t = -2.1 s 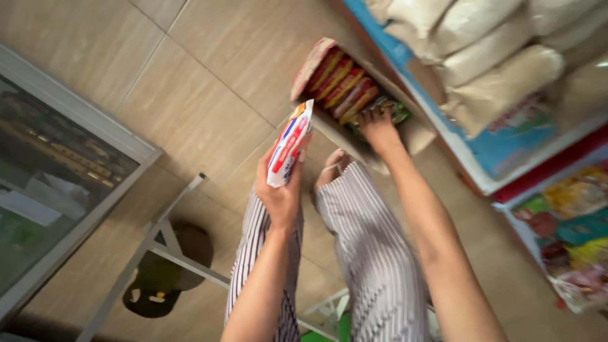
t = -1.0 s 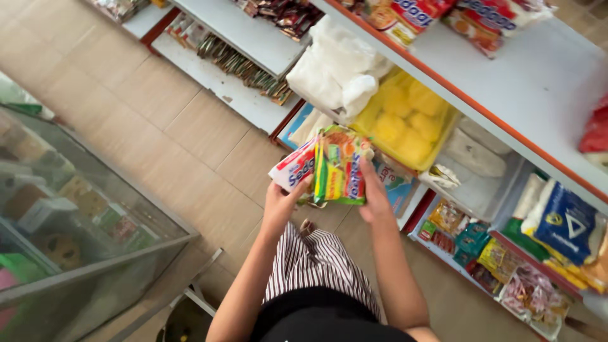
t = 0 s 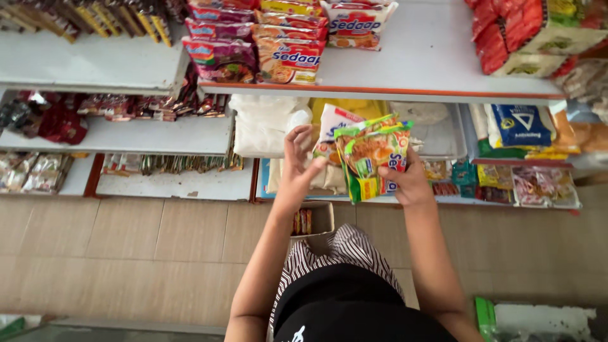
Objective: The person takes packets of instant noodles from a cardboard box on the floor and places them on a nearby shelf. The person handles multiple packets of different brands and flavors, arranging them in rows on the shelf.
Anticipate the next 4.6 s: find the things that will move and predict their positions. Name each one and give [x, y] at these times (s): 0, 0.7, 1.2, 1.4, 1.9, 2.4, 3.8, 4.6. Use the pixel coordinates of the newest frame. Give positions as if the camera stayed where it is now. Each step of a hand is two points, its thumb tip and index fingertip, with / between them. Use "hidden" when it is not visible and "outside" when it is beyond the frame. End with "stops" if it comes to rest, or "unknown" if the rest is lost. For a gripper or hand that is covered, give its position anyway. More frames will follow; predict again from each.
white Mie Sedaap noodle packet: [340, 123] [419, 70] [375, 22] [373, 26] [364, 17] stops
green Mie Sedaap noodle packet: [378, 163] [390, 124] [330, 105] [320, 105] [323, 105] [326, 98] [354, 41] [363, 31]
green Mie Sedaap noodle packet: [361, 138] [356, 122] hidden hidden hidden hidden [308, 123] [313, 122]
left hand: [326, 160]/[307, 128] [375, 153]/[356, 128] [324, 137]/[304, 119] [316, 138]/[293, 120] [318, 136]/[300, 120] [328, 128]/[312, 111] [308, 133]/[295, 124] [310, 131]/[300, 121]
right hand: [379, 171]/[387, 139] [414, 113]/[423, 87] [366, 50]/[392, 11] [368, 51]/[387, 24] [370, 48]/[400, 23] [378, 77]/[382, 52] [357, 54]/[359, 29] [358, 52]/[360, 19]

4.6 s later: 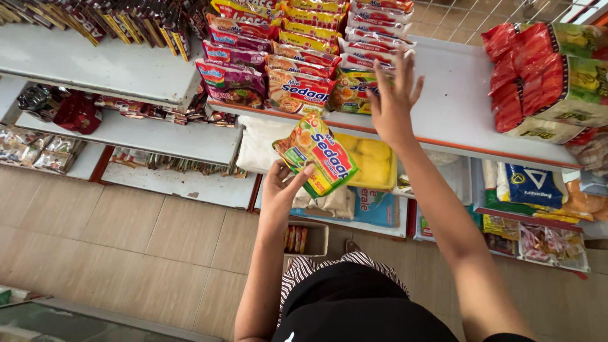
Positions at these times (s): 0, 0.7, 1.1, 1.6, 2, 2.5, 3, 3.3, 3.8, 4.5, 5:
green Mie Sedaap noodle packet: [315, 156] [357, 133] [361, 101] [379, 96] stops
left hand: [308, 169]/[300, 156] [337, 172]/[323, 145] [322, 170]/[320, 151] [317, 177]/[321, 163] [318, 184]/[322, 172] [291, 208]/[294, 194] [280, 236]/[276, 226] [276, 242]/[253, 236] [323, 263]/[307, 263] [313, 250]/[300, 245] [311, 246]/[299, 243]
right hand: [370, 91]/[376, 61] [361, 144]/[373, 109] [359, 105]/[365, 78] [344, 112]/[356, 75] [344, 121]/[360, 74] [329, 123]/[347, 78] [263, 232]/[254, 202] [270, 230]/[256, 209] [327, 232]/[317, 215] [340, 227]/[327, 223] [329, 224]/[316, 222]

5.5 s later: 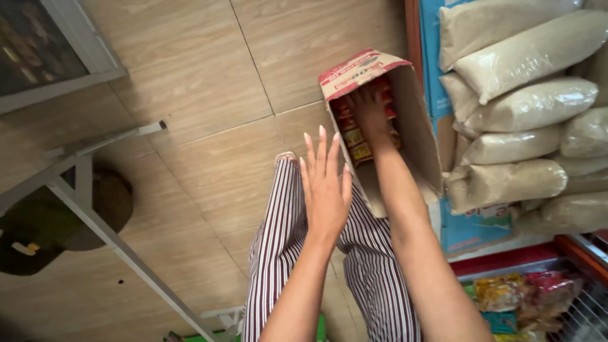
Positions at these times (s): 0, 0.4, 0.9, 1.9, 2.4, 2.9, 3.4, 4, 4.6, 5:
red and yellow Sarimi noodle packet: [363, 116] [377, 145] hidden hidden hidden hidden hidden hidden hidden hidden
red and yellow Sarimi noodle packet: [359, 105] [375, 138] hidden hidden hidden hidden hidden hidden hidden hidden
red and yellow Sarimi noodle packet: [359, 94] [378, 123] hidden hidden hidden hidden hidden hidden hidden hidden
left hand: [346, 170]/[335, 137] [338, 196]/[332, 166] outside unknown
right hand: [357, 112]/[348, 93] [365, 160]/[382, 123] [473, 340]/[496, 249] unknown

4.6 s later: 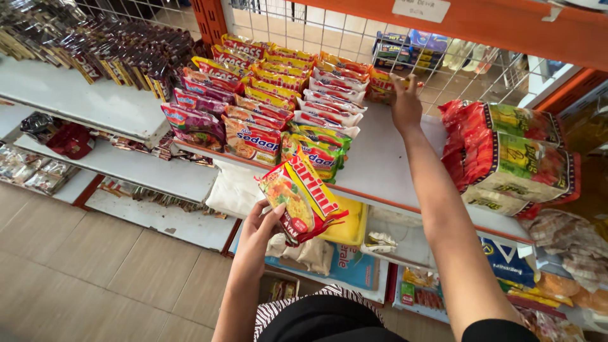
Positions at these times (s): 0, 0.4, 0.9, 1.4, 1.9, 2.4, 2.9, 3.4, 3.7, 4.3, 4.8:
red and yellow Sarimi noodle packet: [300, 198] [301, 202] [298, 203] [298, 205] [296, 211] [312, 193] [346, 198] [384, 187] [412, 162] [389, 145] [380, 96]
red and yellow Sarimi noodle packet: hidden hidden hidden hidden hidden hidden [317, 192] [339, 202] [328, 189] [320, 187] [295, 189]
left hand: [279, 207]/[283, 197] [278, 214]/[280, 202] [276, 213]/[280, 202] [276, 217]/[279, 203] [273, 220]/[277, 208] [292, 207]/[288, 189] [323, 210]/[312, 191] [329, 208]/[319, 192] [313, 200]/[302, 185] [305, 199]/[297, 187] [280, 202]/[272, 189]
right hand: [393, 96]/[392, 76] [398, 84]/[393, 76] [385, 82]/[391, 67] [383, 83]/[394, 67] [385, 82]/[413, 67] [354, 146]/[346, 144] [358, 190]/[354, 176] [398, 185]/[399, 164] [412, 167]/[426, 147] [400, 161]/[398, 129] [389, 107]/[383, 82]

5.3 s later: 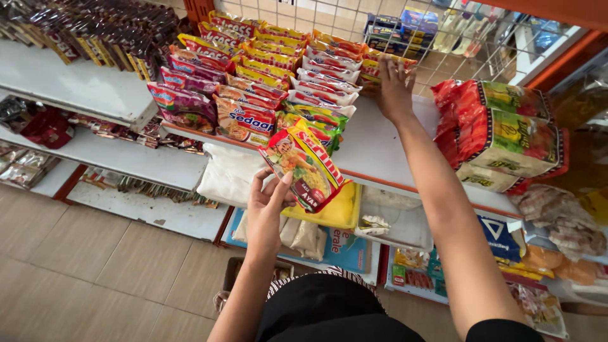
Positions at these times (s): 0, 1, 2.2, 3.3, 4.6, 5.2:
red and yellow Sarimi noodle packet: [380, 76] [392, 69] [392, 69] [392, 69] hidden hidden
red and yellow Sarimi noodle packet: [303, 166] [367, 165] [391, 94] [386, 80] hidden hidden
left hand: [287, 181]/[277, 169] [349, 185]/[344, 167] [332, 147]/[332, 112] [336, 151]/[325, 111] [294, 252]/[269, 226] [251, 314]/[230, 308]
right hand: [375, 91]/[384, 56] [383, 174]/[386, 143] [396, 111]/[399, 80] [394, 87]/[388, 64] [301, 236]/[297, 208] [280, 281]/[271, 259]

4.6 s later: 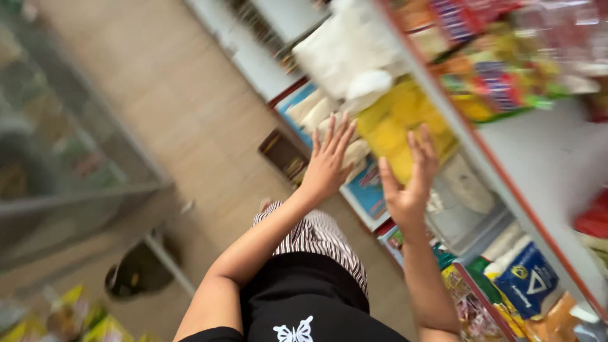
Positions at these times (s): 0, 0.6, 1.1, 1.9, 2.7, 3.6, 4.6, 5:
red and yellow Sarimi noodle packet: hidden [284, 144] [284, 144] [280, 141] [259, 137] [251, 138] [239, 159] [207, 148]
pair of orange noodle packets: hidden [292, 156] [292, 156] [292, 156] [292, 156] [294, 137] [271, 138] [225, 159]
left hand: [350, 162]/[351, 120] [261, 173]/[247, 154] [266, 163]/[262, 143] [268, 154]/[253, 136] [261, 147]/[257, 147] [253, 146]/[253, 148] [241, 170]/[239, 170] [210, 164]/[212, 163]
right hand: [382, 160]/[411, 133] [298, 163]/[305, 141] [296, 161]/[296, 142] [290, 150]/[290, 139] [310, 160]/[298, 142] [301, 149]/[298, 141] [286, 160]/[291, 147] [256, 183]/[257, 160]

